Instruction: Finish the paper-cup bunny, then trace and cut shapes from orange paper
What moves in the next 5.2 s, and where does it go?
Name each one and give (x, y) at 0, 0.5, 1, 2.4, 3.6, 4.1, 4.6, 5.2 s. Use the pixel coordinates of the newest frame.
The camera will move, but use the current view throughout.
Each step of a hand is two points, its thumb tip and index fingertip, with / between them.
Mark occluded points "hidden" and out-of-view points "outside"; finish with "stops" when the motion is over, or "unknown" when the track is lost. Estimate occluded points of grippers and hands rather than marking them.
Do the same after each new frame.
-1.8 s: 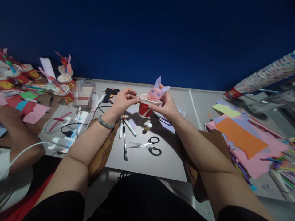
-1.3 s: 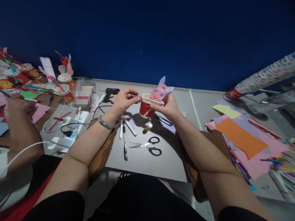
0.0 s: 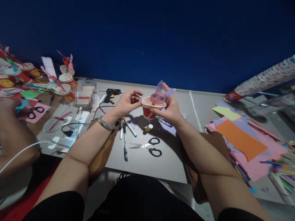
red paper-cup bunny: (153, 104) (154, 103) (154, 103) (152, 105) (152, 105) (153, 103) (146, 96) (142, 92)
left hand: (146, 104)/(141, 95) (146, 104)/(141, 94) (145, 103)/(142, 101) (145, 104)/(141, 103) (146, 103)/(141, 103) (147, 115)/(147, 92) (146, 108)/(142, 90) (144, 102)/(136, 85)
right hand: (148, 112)/(160, 82) (149, 110)/(162, 83) (148, 110)/(152, 107) (148, 111)/(156, 113) (148, 110)/(152, 107) (149, 111)/(156, 98) (149, 112)/(159, 89) (153, 116)/(153, 117)

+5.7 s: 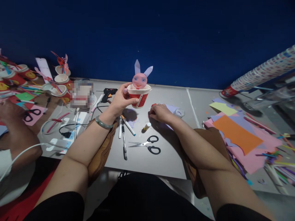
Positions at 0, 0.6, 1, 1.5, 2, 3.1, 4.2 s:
red paper-cup bunny: (139, 91) (139, 92) (141, 97) (140, 99) (138, 99) (141, 96) (141, 96)
yellow glue stick: (146, 128) (146, 128) (146, 128) (146, 128) (146, 128) (146, 128) (162, 100)
small pink paper piece: hidden (151, 114) (151, 118) (153, 119) (154, 119) (152, 114) (144, 103)
left hand: (141, 100)/(133, 84) (140, 101)/(134, 86) (142, 105)/(136, 90) (139, 107)/(135, 91) (139, 109)/(130, 90) (155, 114)/(150, 114) (147, 101)/(141, 103)
right hand: (151, 115)/(150, 115) (150, 114)/(154, 114) (151, 120)/(149, 115) (152, 120)/(155, 117) (154, 121)/(156, 118) (152, 114)/(155, 113) (158, 103)/(153, 94)

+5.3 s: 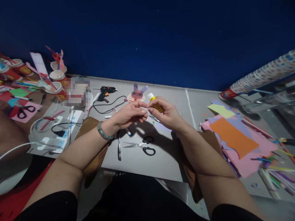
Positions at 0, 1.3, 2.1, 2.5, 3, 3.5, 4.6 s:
yellow glue stick: (155, 103) (161, 99) (154, 111) stops
small pink paper piece: (147, 110) (142, 105) stops
left hand: (150, 112)/(145, 107) (145, 105)/(140, 109) (145, 107)/(143, 107) (145, 105)/(142, 107) (146, 107)/(143, 108) (147, 107)/(142, 108) (144, 105)/(142, 106)
right hand: (147, 108)/(148, 109) (154, 103)/(155, 88) (147, 111)/(146, 108) stops

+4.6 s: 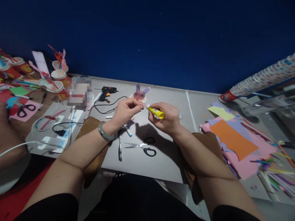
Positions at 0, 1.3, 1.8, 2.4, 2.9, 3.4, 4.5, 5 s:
yellow glue stick: (156, 112) (155, 109) (169, 100) (145, 118) (144, 128) (147, 126) stops
small pink paper piece: (144, 106) (143, 106) (132, 91) (139, 97) (146, 103) (147, 107) (148, 111) (148, 110)
left hand: (146, 106)/(144, 107) (147, 106)/(143, 107) (133, 90)/(131, 92) (140, 96)/(138, 97) (146, 103)/(145, 105) (148, 106)/(147, 109) (149, 109)/(148, 114) (149, 111)/(144, 110)
right hand: (150, 111)/(149, 108) (149, 111)/(150, 107) (161, 104)/(160, 94) (144, 123)/(144, 122) (148, 129)/(145, 127) (150, 128)/(146, 127) (150, 108)/(151, 110) (147, 108)/(150, 111)

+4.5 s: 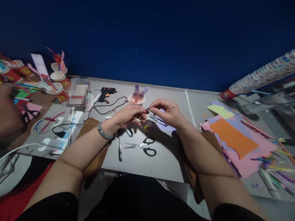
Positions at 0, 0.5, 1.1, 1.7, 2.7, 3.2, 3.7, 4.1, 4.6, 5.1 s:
red paper-cup bunny: (137, 98) (137, 98) (137, 98) (137, 98) (138, 101) (138, 101) stops
small pink paper piece: (147, 111) (147, 109) (145, 108) (150, 105) (149, 106) (150, 104) stops
left hand: (147, 109)/(147, 114) (148, 111)/(143, 110) (148, 110)/(141, 110) (139, 97)/(133, 96) (137, 107)/(135, 92) (139, 106)/(137, 95) (140, 107)/(138, 99) stops
right hand: (148, 108)/(149, 110) (146, 108)/(149, 111) (144, 111)/(148, 108) (147, 104)/(153, 106) (147, 106)/(152, 107) (147, 104)/(152, 105) (147, 103)/(152, 105) (148, 104)/(152, 106) (146, 105)/(152, 104) (145, 104)/(149, 104)

